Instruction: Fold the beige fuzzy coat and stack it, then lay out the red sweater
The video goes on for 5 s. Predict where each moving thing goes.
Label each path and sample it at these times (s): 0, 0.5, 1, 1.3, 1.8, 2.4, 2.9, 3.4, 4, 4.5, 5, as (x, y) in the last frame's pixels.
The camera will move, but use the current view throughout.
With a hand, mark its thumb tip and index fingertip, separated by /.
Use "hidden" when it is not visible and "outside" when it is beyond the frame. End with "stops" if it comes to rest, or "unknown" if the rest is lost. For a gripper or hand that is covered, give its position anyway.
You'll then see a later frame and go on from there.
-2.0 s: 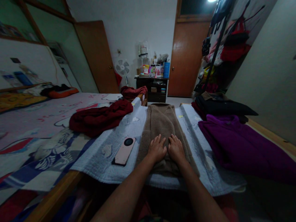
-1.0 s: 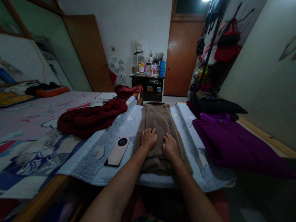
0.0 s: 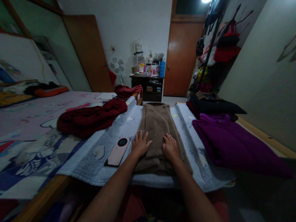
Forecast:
left hand: (151, 141)/(147, 133) (152, 147)/(146, 136) (153, 151)/(148, 139) (154, 154)/(150, 140) (154, 141)/(156, 137) (159, 145)/(157, 136) (159, 146)/(157, 136) (161, 147)/(158, 136) (161, 147)/(158, 137) (160, 147)/(159, 138) (159, 149)/(158, 139)
right hand: (165, 143)/(164, 137) (165, 143)/(164, 137) (165, 143)/(164, 137) (164, 144)/(164, 137) (164, 144)/(164, 137) (163, 145)/(164, 137) (164, 147)/(165, 139) (168, 150)/(169, 142) (165, 145)/(164, 138) (165, 147)/(163, 140) (165, 147)/(163, 140)

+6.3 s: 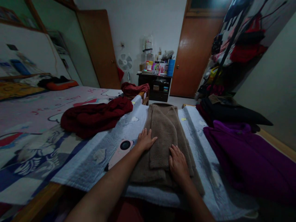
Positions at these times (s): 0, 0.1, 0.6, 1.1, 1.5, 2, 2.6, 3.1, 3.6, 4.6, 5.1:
left hand: (157, 137)/(150, 130) (156, 136)/(150, 129) (159, 144)/(164, 140) (164, 161)/(168, 159) (168, 154)/(168, 154) (168, 154)/(167, 142) (170, 156)/(168, 142) (169, 156)/(167, 141) (170, 156)/(169, 143) (173, 159)/(170, 144) unknown
right hand: (172, 157)/(169, 148) (172, 157)/(169, 148) (171, 157)/(169, 148) (171, 156)/(169, 149) (171, 156)/(169, 149) (173, 148)/(169, 140) (168, 134)/(168, 127) (169, 139)/(170, 132) (173, 153)/(172, 144) (170, 130)/(174, 125) (170, 120)/(171, 121)

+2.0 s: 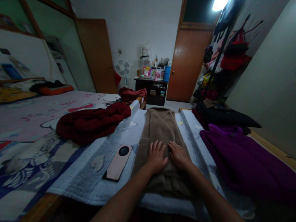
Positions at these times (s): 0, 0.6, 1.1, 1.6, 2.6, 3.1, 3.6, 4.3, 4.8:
left hand: (167, 159)/(166, 147) (169, 161)/(166, 146) (168, 160)/(165, 146) (169, 160)/(167, 147) (172, 163)/(168, 148) unknown
right hand: (171, 152)/(168, 145) (166, 138)/(166, 132) (167, 143)/(168, 136) (172, 157)/(170, 148) (168, 134)/(172, 129) (167, 125)/(169, 125) (169, 134)/(172, 130) (173, 154)/(176, 145) (180, 166)/(178, 155)

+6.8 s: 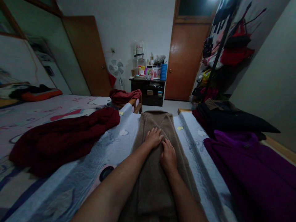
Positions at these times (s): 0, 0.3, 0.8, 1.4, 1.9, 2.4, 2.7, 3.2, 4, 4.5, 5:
beige fuzzy coat: (157, 157) (157, 156) (157, 154) (157, 151) (158, 148) (157, 150) (155, 151) (156, 155) (157, 159) stops
left hand: (163, 135)/(160, 130) (163, 131)/(158, 127) (160, 126)/(154, 122) (156, 122)/(150, 118) (154, 118)/(148, 115) (150, 119)/(146, 116) (151, 125)/(146, 122) (152, 141)/(144, 136) (150, 156)/(147, 146) (149, 161)/(153, 156) (156, 166)/(153, 152)
right hand: (165, 151)/(162, 142) (165, 151)/(162, 142) (166, 152)/(162, 143) (166, 152)/(162, 143) (166, 153)/(162, 143) (165, 153)/(161, 143) (165, 152)/(162, 143) (164, 152)/(162, 142) (162, 149)/(162, 142) (159, 149)/(161, 143) (161, 151)/(156, 144)

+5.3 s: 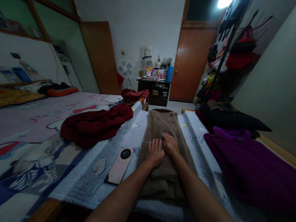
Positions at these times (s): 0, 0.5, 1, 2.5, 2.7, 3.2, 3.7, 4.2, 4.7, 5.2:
left hand: (163, 151)/(161, 141) (163, 150)/(161, 141) (163, 150)/(160, 141) (166, 162)/(166, 151) (166, 162)/(166, 151) (166, 162)/(166, 152) (166, 162)/(166, 152) (166, 162)/(166, 152) (169, 166)/(166, 152) (168, 165)/(166, 152)
right hand: (164, 141)/(162, 135) (165, 147)/(162, 140) (167, 157)/(165, 147) (172, 168)/(170, 158) (172, 169)/(171, 159) (176, 170)/(172, 162) (180, 174)/(172, 164) (175, 170)/(172, 164) (176, 171)/(172, 162) (178, 173)/(172, 163)

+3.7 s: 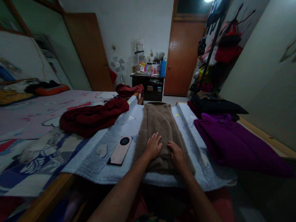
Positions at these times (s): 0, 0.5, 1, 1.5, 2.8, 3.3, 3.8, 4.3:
left hand: (161, 144)/(161, 137) (161, 144)/(161, 137) (163, 147)/(161, 137) (163, 146)/(161, 137) (162, 146)/(160, 137) (162, 146)/(164, 142) (164, 147)/(163, 147) (162, 149)/(162, 139)
right hand: (173, 152)/(166, 145) (168, 148)/(166, 145) (169, 149)/(166, 144) (171, 151)/(166, 144) (168, 148)/(166, 144) (172, 151)/(167, 143) (173, 153)/(167, 144) (168, 139)/(163, 133)

